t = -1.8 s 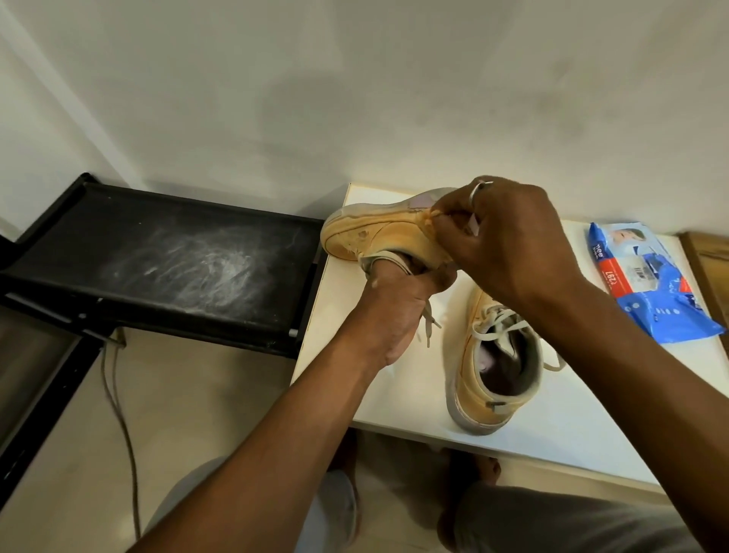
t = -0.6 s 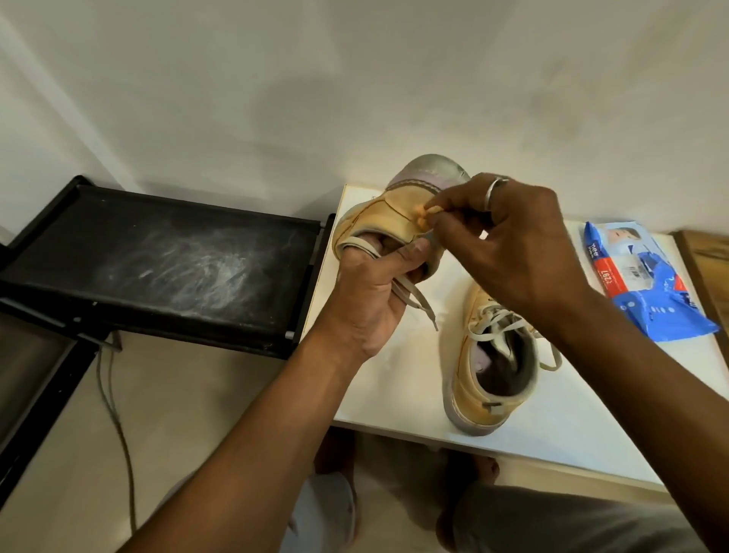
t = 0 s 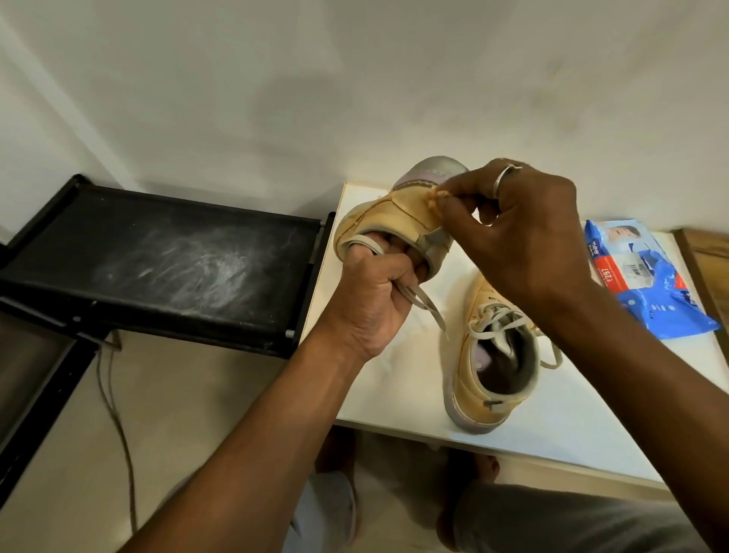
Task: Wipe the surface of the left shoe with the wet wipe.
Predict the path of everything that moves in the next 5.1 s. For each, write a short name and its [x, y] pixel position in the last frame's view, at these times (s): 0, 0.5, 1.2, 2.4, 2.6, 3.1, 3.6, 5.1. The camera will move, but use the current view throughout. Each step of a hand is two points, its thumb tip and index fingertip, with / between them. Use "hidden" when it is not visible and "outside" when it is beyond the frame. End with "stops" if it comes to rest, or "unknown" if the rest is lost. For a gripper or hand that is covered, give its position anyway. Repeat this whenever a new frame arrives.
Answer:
tan sneaker with grey laces: [399, 218] [399, 207] [386, 207] [401, 213] [394, 205] [395, 211] [393, 209] [337, 248]
crumpled orange-stained wet wipe: [437, 198] [436, 196] [408, 185] [421, 183] [390, 226] [407, 196] [420, 195] [380, 240]
left hand: [417, 270]/[427, 212] [398, 241]/[400, 202] [405, 259]/[394, 204] [426, 264]/[433, 222] [424, 266]/[427, 217] [426, 269]/[428, 219] [415, 263]/[410, 212] [402, 293]/[383, 258]
right hand: [442, 198]/[435, 192] [445, 197]/[440, 184] [418, 183]/[417, 174] [428, 177]/[417, 172] [404, 222]/[392, 223] [421, 194]/[409, 189] [424, 196]/[420, 187] [387, 236]/[380, 232]

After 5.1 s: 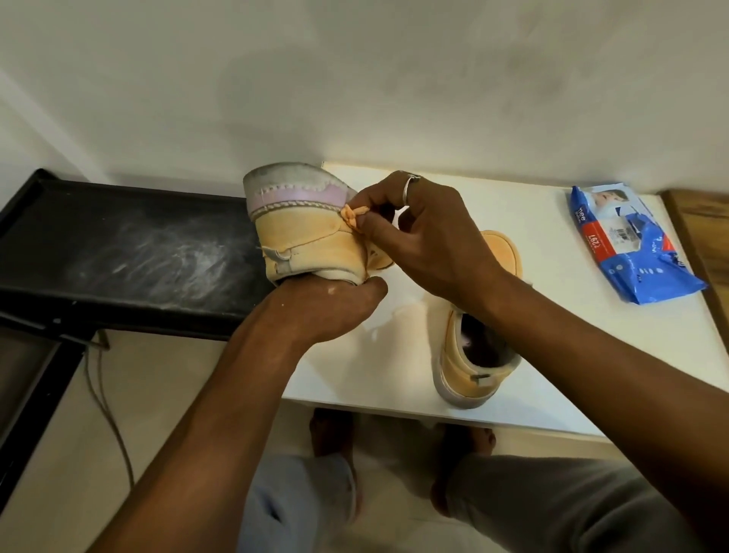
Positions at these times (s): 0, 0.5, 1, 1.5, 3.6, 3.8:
tan sneaker with grey laces: [310, 228] [298, 237] [295, 238] [300, 239] [355, 296] [353, 298]
crumpled orange-stained wet wipe: [352, 216] [329, 243] [325, 230] [343, 221] [382, 253] [368, 274]
left hand: [380, 271]/[360, 236] [369, 277]/[367, 257] [367, 273]/[368, 255] [365, 282]/[359, 276] [417, 314]/[420, 312] [410, 315]/[412, 326]
right hand: [359, 211]/[352, 207] [335, 237]/[334, 233] [333, 222]/[332, 222] [351, 214]/[349, 214] [395, 245]/[381, 244] [383, 264]/[362, 263]

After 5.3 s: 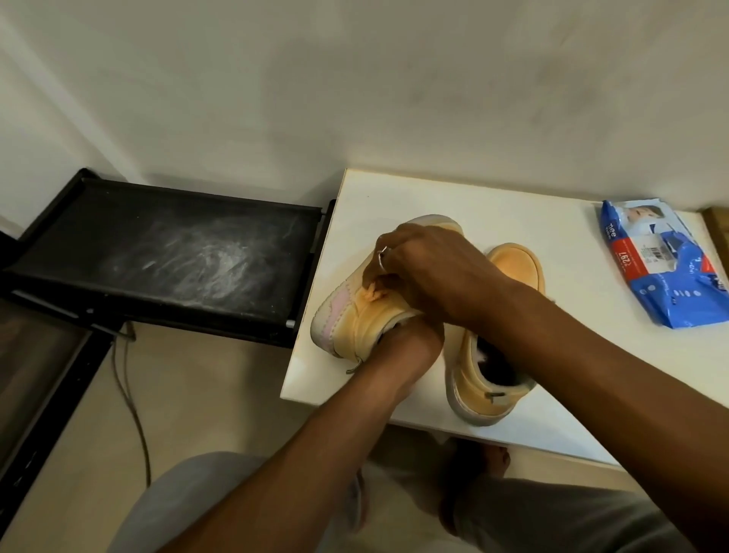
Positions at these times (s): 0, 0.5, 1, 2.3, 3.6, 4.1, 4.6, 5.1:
tan sneaker with grey laces: [367, 306] [369, 303] [372, 299] [372, 302] [379, 294] [377, 296] stops
crumpled orange-stained wet wipe: [372, 292] [387, 278] [394, 273] [375, 260] [391, 235] [388, 251] [395, 269] [381, 283]
left hand: [423, 324]/[418, 325] [429, 322]/[419, 322] [430, 330]/[424, 337] [437, 361]/[438, 341] [413, 363]/[412, 352] unknown
right hand: [384, 274]/[365, 274] [394, 265]/[375, 266] [405, 258]/[385, 258] [379, 253]/[372, 253] [398, 222]/[403, 224] [393, 242]/[382, 243] [404, 256]/[396, 259] [388, 265]/[374, 268]

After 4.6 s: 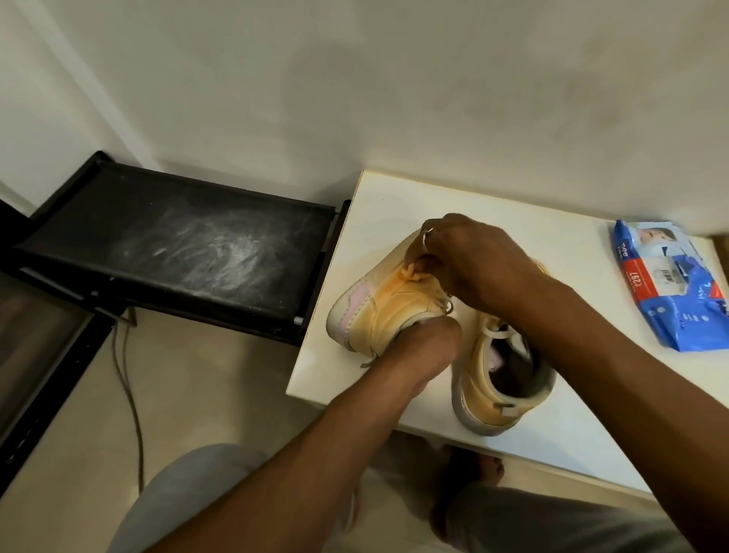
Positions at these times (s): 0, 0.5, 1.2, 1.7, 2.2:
crumpled orange-stained wet wipe: [411, 273] [396, 286] [403, 275] [400, 266] [391, 287]
right hand: [421, 260]/[413, 263] [405, 269]/[390, 270] [404, 257]/[402, 252] [407, 252]/[402, 252] [399, 276]/[389, 278]

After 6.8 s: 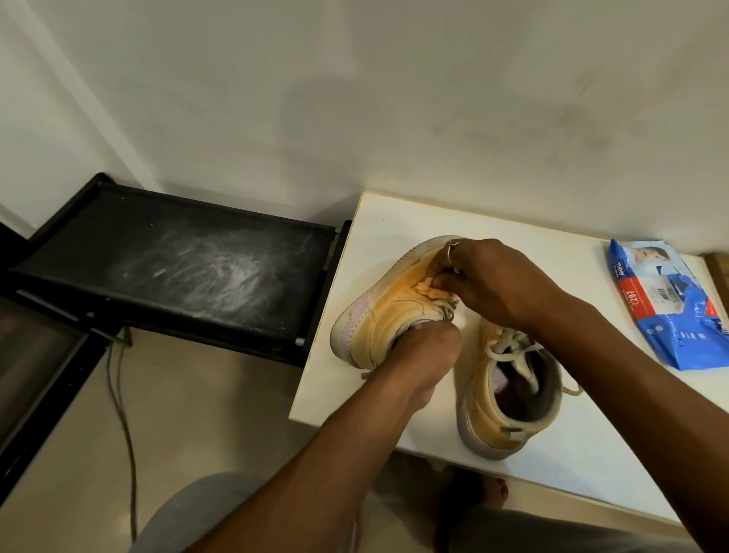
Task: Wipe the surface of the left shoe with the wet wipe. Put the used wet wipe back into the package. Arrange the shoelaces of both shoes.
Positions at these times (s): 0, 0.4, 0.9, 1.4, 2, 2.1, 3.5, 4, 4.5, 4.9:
tan sneaker with grey laces: [393, 302] [415, 296] [433, 320] [464, 331] [502, 337] [503, 336] [490, 332] [497, 338] [512, 382] [512, 382]
crumpled orange-stained wet wipe: [432, 290] [438, 276] [443, 287] [548, 254] [707, 295] [705, 291] hidden hidden hidden hidden
left hand: [447, 334]/[454, 329] [435, 308]/[436, 297] [437, 326]/[422, 306] [450, 343]/[431, 328] [444, 324]/[430, 335] [443, 324]/[430, 332] [443, 325]/[424, 323] [441, 326]/[432, 320] [559, 363]/[548, 327] [523, 327]/[519, 322]
right hand: [435, 276]/[425, 274] [443, 268]/[436, 265] [451, 279]/[442, 274] [562, 244]/[551, 244] [723, 292]/[715, 303] [718, 288]/[711, 297] [681, 282]/[666, 280] [709, 283]/[692, 270] [611, 317]/[591, 297] [551, 357]/[558, 328]

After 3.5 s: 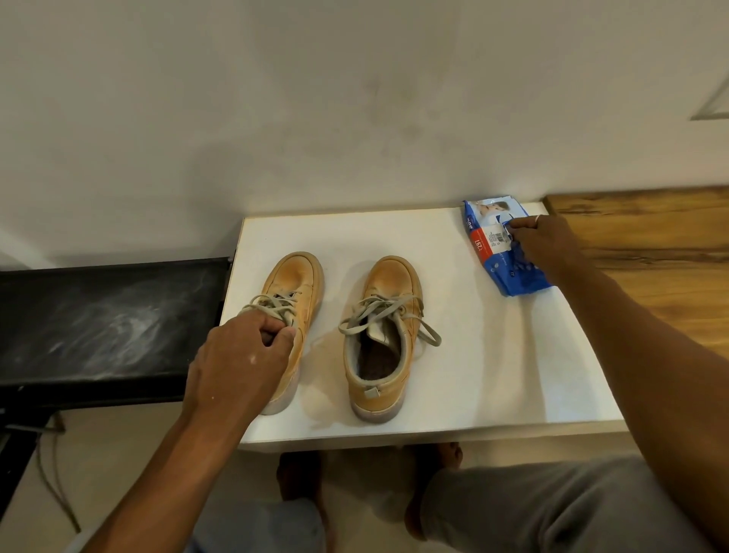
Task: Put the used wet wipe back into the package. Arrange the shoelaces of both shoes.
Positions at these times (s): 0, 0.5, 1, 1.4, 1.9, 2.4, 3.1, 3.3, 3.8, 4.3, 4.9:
tan sneaker with grey laces: [282, 312] [279, 315] [251, 344] stops
left hand: [291, 317]/[284, 321] [288, 320]/[282, 316] [384, 321]/[374, 294] [353, 300]/[353, 297] [271, 267]/[243, 241] [395, 336]/[374, 297] [381, 313]/[361, 306] [381, 316]/[361, 306] [344, 335]/[360, 312] [369, 325]/[358, 312] [357, 317]/[345, 285]
right hand: [515, 226]/[509, 227] [528, 221]/[517, 214] [431, 271]/[416, 260] [390, 318]/[402, 292] [395, 330]/[398, 300] [400, 327]/[404, 304] [404, 303]/[408, 298] [396, 321]/[419, 317] [416, 323]/[416, 308] [388, 351]/[398, 315] [369, 304]/[363, 281]

